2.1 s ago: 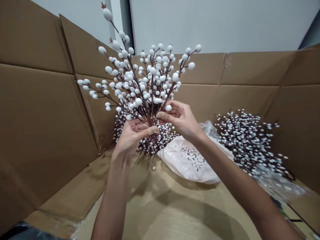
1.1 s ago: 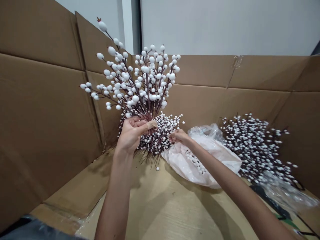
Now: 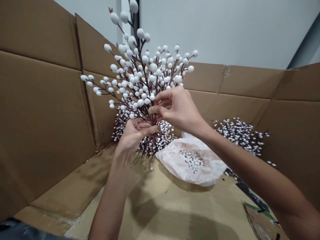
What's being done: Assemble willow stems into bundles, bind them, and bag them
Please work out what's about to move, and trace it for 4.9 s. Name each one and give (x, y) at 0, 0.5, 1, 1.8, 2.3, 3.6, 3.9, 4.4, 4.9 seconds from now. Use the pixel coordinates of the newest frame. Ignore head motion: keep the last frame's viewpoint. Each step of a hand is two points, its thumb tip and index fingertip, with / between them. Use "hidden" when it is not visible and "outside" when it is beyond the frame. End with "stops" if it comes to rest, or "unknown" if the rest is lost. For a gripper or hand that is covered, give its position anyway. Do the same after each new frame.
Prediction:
bundle of white-budded willow stems: (145, 85) (145, 87) (147, 87) (146, 92) (129, 88) (124, 88) (126, 88) (128, 87) (132, 90)
single white-budded willow stem: (142, 59) (132, 64) (126, 66) (108, 83) (76, 87) (76, 90) (80, 89) (82, 89) (81, 87)
left hand: (164, 129)/(155, 123) (165, 131)/(157, 126) (164, 131)/(152, 127) (163, 133)/(154, 129) (148, 123)/(141, 121) (145, 123)/(137, 119) (146, 123)/(139, 119) (147, 123)/(139, 119) (150, 124)/(143, 121)
right hand: (158, 109)/(153, 111) (156, 110)/(152, 116) (155, 120)/(149, 120) (155, 122)/(147, 120) (162, 129)/(164, 131) (158, 132)/(157, 135) (161, 133)/(161, 134) (162, 128)/(161, 129) (176, 107)/(180, 108)

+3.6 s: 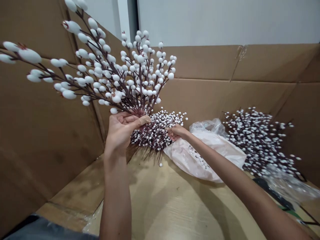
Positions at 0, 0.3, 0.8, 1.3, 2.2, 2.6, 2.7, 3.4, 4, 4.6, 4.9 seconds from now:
bundle of white-budded willow stems: (125, 79) (128, 77) (130, 76) (135, 81) (155, 78) (155, 81) (156, 81) (157, 83) (158, 84) (157, 82) (153, 79)
single white-budded willow stem: (70, 83) (74, 82) (76, 81) (75, 79) (100, 130) (103, 130) (105, 130) (110, 130) (122, 94) (121, 86) (111, 78)
single white-budded willow stem: hidden hidden hidden (196, 90) (193, 39) (171, 58) (170, 58) (165, 70) (166, 70) (170, 59) (164, 56)
left hand: (152, 118)/(143, 114) (153, 118)/(145, 114) (154, 118)/(145, 114) (157, 119)/(150, 116) (175, 123)/(166, 119) (173, 123)/(165, 117) (173, 123)/(165, 117) (169, 123)/(161, 119) (173, 121)/(165, 117) (178, 121)/(166, 119) (179, 118)/(166, 117)
right hand: (165, 127)/(164, 130) (168, 128)/(168, 129) (168, 122)/(168, 124) (185, 98)/(190, 99) (176, 77)/(183, 77) (164, 97)/(165, 85) (164, 102)/(165, 86) (176, 117)/(170, 117) (182, 127)/(173, 127) (173, 127)/(172, 126) (172, 127)/(170, 126)

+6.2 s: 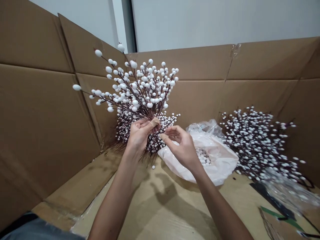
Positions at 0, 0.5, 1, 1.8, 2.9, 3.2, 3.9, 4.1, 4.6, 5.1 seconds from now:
bundle of white-budded willow stems: (140, 90) (144, 90) (145, 90) (147, 91) (152, 91) (150, 90) (139, 81) (116, 80) (109, 82) (129, 88)
single white-budded willow stem: (107, 100) (111, 109) (110, 106) (113, 92) (122, 89) (119, 92) (104, 83) (75, 80) (67, 81) (92, 88)
single white-budded willow stem: (136, 80) (142, 81) (143, 80) (147, 78) (150, 74) (147, 73) (136, 65) (114, 61) (107, 62) (120, 62)
single white-budded willow stem: hidden hidden hidden hidden hidden hidden hidden hidden (161, 117) (176, 88)
left hand: (162, 121)/(156, 120) (163, 122)/(157, 121) (160, 123)/(156, 120) (162, 125)/(156, 121) (168, 127)/(158, 124) (166, 126)/(157, 125) (154, 122)/(145, 119) (141, 119)/(134, 116) (134, 118)/(129, 116) (146, 122)/(142, 120)
right hand: (160, 135)/(163, 134) (159, 140)/(159, 146) (161, 139)/(159, 139) (164, 139)/(158, 129) (168, 138)/(159, 132) (166, 138)/(162, 133) (165, 131)/(167, 124) (158, 129)/(158, 132) (153, 128)/(154, 130) (154, 119)/(163, 116)

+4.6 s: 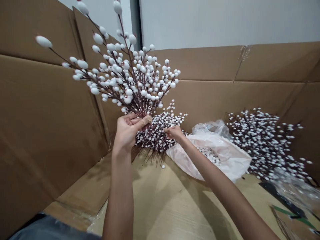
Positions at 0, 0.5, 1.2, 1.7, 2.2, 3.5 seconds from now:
bundle of white-budded willow stems: (130, 80) (151, 86) (177, 82) (175, 85) (174, 82) (293, 193)
single white-budded willow stem: (90, 78) (116, 85) (134, 86) (134, 89) (133, 92) hidden
single white-budded willow stem: (130, 59) (146, 59) (168, 53) (167, 57) (172, 56) hidden
single white-budded willow stem: (169, 117) (205, 87) (239, 79) (223, 78) (208, 71) hidden
left hand: (153, 117)/(145, 115) (169, 121)/(160, 119) (190, 129)/(178, 122) (192, 129)/(180, 122) (193, 129)/(183, 120) unknown
right hand: (161, 128)/(162, 129) (182, 118)/(185, 115) (184, 122)/(187, 121) (184, 123)/(191, 123) (187, 118)/(192, 121) outside/(214, 225)

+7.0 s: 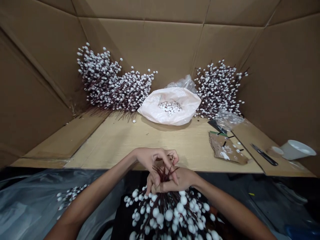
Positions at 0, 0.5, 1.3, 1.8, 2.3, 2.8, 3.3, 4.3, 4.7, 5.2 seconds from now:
bundle of white-budded willow stems: (169, 210) (166, 220) (176, 215) (178, 218) (179, 221) (178, 218) (176, 211) (172, 202) (170, 204) (170, 204)
left hand: (164, 184)/(176, 185) (165, 192)/(169, 188) (162, 166)/(163, 170) (167, 162)/(166, 166) (183, 181)/(175, 181) (188, 187)/(177, 183) (189, 182)/(183, 179) (183, 163)/(183, 167) (183, 159)/(180, 166) (175, 153)/(172, 165)
right hand: (152, 193)/(156, 200) (156, 203)/(161, 205) (190, 165)/(184, 161) (204, 196)/(193, 194) (190, 174)/(175, 173) (193, 173)/(180, 176) (199, 173)/(186, 170) (190, 165)/(175, 154) (180, 166)/(164, 153) (185, 166)/(176, 142)

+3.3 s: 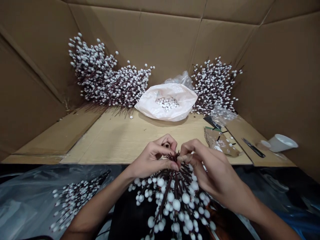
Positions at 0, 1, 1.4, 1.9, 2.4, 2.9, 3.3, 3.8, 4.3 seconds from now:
bundle of white-budded willow stems: (174, 197) (170, 188) (168, 191) (168, 191) (165, 197) (161, 227) outside outside (163, 222)
left hand: (185, 171)/(180, 169) (180, 154)/(180, 158) (180, 151)/(177, 157) (172, 145)/(170, 157) (170, 149)/(174, 158) (170, 169)/(177, 178) (178, 180)/(194, 164) (178, 173)/(183, 176) (166, 149)/(168, 152)
right hand: (195, 163)/(182, 160) (186, 156)/(172, 146) (177, 157)/(163, 144) (182, 157)/(173, 134) (179, 167)/(171, 142) (179, 191)/(169, 163) (170, 208)/(154, 177) (176, 206)/(155, 164) (180, 176)/(174, 167)

